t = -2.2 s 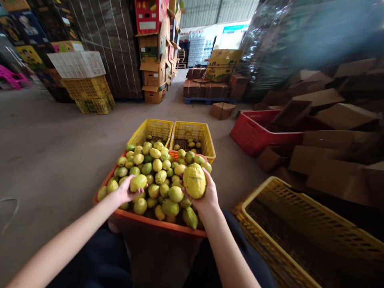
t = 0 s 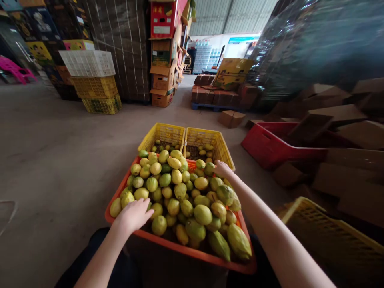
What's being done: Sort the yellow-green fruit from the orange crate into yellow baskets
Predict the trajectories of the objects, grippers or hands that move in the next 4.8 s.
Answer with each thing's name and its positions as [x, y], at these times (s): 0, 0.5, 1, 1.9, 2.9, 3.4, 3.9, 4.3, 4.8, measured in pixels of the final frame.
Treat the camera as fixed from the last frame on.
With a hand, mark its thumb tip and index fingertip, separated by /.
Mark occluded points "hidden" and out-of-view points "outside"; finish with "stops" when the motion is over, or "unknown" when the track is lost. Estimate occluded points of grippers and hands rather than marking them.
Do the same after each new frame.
large pale green fruit: [209, 169] [207, 168] [210, 162] [269, 203] [273, 200] [228, 199] [208, 197] [216, 211] [224, 221]
small yellow lemon: hidden hidden hidden hidden [207, 166] [177, 189] [182, 193] [187, 201] [194, 210]
left hand: [151, 209]/[151, 203] [153, 204]/[150, 202] [153, 204]/[151, 201] [190, 208]/[190, 205] [207, 154]/[213, 167] [173, 176]/[181, 174] [173, 174]/[189, 175] [179, 181]/[201, 183] [188, 185]/[213, 190]
right hand: [212, 170]/[211, 167] [205, 169]/[205, 166] [210, 167]/[209, 159] [276, 189]/[259, 182] [277, 185]/[264, 180] [233, 184]/[223, 181] [215, 186]/[209, 180] [219, 211]/[216, 190] [229, 231]/[223, 204]

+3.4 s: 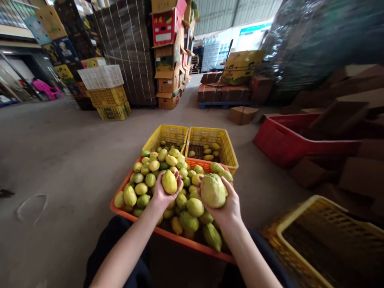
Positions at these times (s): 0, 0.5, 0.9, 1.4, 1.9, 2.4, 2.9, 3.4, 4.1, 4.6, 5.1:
large pale green fruit: [213, 190] [185, 185] [187, 194] [191, 201] [188, 185] [186, 191] [192, 184] [185, 184] [187, 181] [184, 183] [187, 177]
small yellow lemon: [169, 182] [171, 185] [169, 188] [169, 193] [173, 180] [171, 183] [163, 178] [166, 179] [165, 180] [166, 179] [163, 172]
left hand: [166, 171]/[173, 170] [163, 168]/[179, 170] [163, 171]/[182, 174] [164, 172]/[188, 178] [163, 168]/[174, 162] [166, 175]/[170, 173] [158, 168]/[162, 168] [160, 170]/[165, 166] [161, 175]/[169, 171] [162, 171]/[168, 171] [173, 176]/[161, 163]
right hand: [217, 176]/[209, 175] [192, 175]/[190, 171] [192, 195]/[191, 178] [196, 209]/[195, 188] [196, 174]/[192, 171] [188, 181]/[189, 180] [195, 173]/[198, 173] [187, 173]/[188, 172] [191, 175]/[183, 173] [185, 176]/[184, 174] [176, 187]/[192, 169]

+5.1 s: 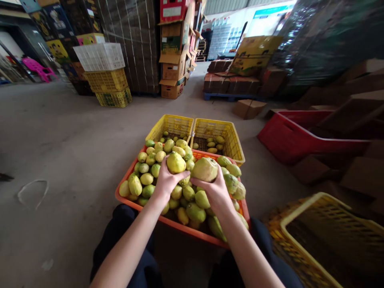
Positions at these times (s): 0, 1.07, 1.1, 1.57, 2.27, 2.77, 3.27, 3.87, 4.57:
large pale green fruit: [205, 170] [207, 176] [206, 176] [206, 171] [205, 178] [204, 178] [206, 174] [209, 177] [208, 178]
small yellow lemon: [176, 163] [183, 172] [183, 172] [182, 165] [184, 176] [183, 176] [184, 170] [178, 167] [175, 168]
left hand: [186, 167]/[173, 154] [188, 173]/[188, 164] [187, 173]/[189, 164] [191, 175]/[180, 154] [182, 164]/[180, 187] [177, 163]/[179, 183] [180, 159]/[181, 162] [176, 154]/[183, 162] [170, 158]/[180, 158]
right hand: [190, 179]/[207, 161] [199, 177]/[206, 162] [200, 178]/[206, 162] [193, 181]/[210, 152] [201, 165]/[200, 176] [196, 178]/[202, 178] [195, 184]/[200, 163] [210, 164]/[208, 166] [213, 163]/[208, 164]

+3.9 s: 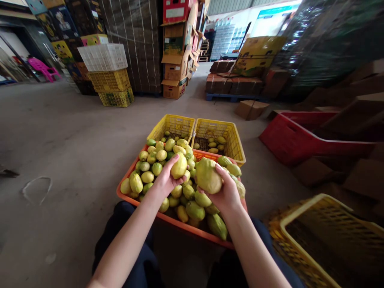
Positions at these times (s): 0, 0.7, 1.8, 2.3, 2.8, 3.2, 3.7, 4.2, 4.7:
large pale green fruit: [209, 175] [208, 176] [204, 175] [205, 177] [204, 179] [199, 182] [200, 174] [205, 168] [208, 166]
small yellow lemon: [178, 166] [175, 166] [172, 166] [170, 167] [172, 168] [173, 169] [174, 165] [170, 159] [178, 158]
left hand: [176, 153]/[184, 160] [170, 156]/[181, 157] [167, 156]/[175, 153] [167, 156]/[176, 153] unknown
right hand: [210, 162]/[207, 165] [213, 162]/[208, 162] [210, 164]/[202, 161] [208, 165]/[204, 164] [206, 165]/[206, 164] [198, 168]/[196, 164] [204, 166]/[198, 162] [207, 164]/[210, 162] [194, 171]/[214, 159]

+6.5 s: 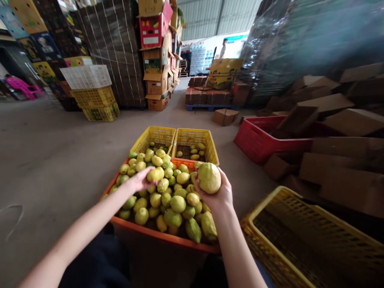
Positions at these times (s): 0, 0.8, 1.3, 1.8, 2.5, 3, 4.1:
large pale green fruit: [209, 178] [195, 186] hidden hidden hidden hidden hidden
oblong yellow lemon: [157, 161] [157, 161] [157, 161] [157, 161] [155, 154] [189, 178] [174, 181]
round wrinkled yellow-green lemon: [163, 186] [163, 186] [163, 186] [163, 186] [163, 186] [162, 184] [144, 174]
left hand: [156, 168]/[161, 173] [146, 177]/[149, 180] [136, 172]/[138, 175] [129, 171]/[131, 176] [129, 169]/[133, 173] [157, 195]/[157, 194] [135, 162]/[149, 173]
right hand: [213, 166]/[205, 165] [198, 171]/[193, 174] unknown

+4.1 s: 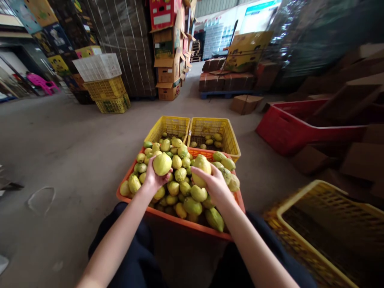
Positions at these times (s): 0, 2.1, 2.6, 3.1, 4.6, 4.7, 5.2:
oblong yellow lemon: [201, 170] [193, 168] [191, 171] [191, 171] [194, 168] stops
round wrinkled yellow-green lemon: [162, 164] [178, 167] [177, 168] [176, 168] [170, 161] [170, 161] [174, 164]
left hand: [155, 152]/[170, 163] [166, 155]/[174, 153] [167, 160]/[170, 157] [168, 162]/[173, 159] [163, 156]/[172, 153] [163, 156]/[172, 153] [166, 157]/[175, 156]
right hand: [189, 165]/[197, 163] [196, 153]/[192, 157] [191, 160]/[191, 161] [189, 154]/[190, 158] [193, 159]/[190, 158] [193, 160]/[190, 158] [195, 162]/[188, 158]

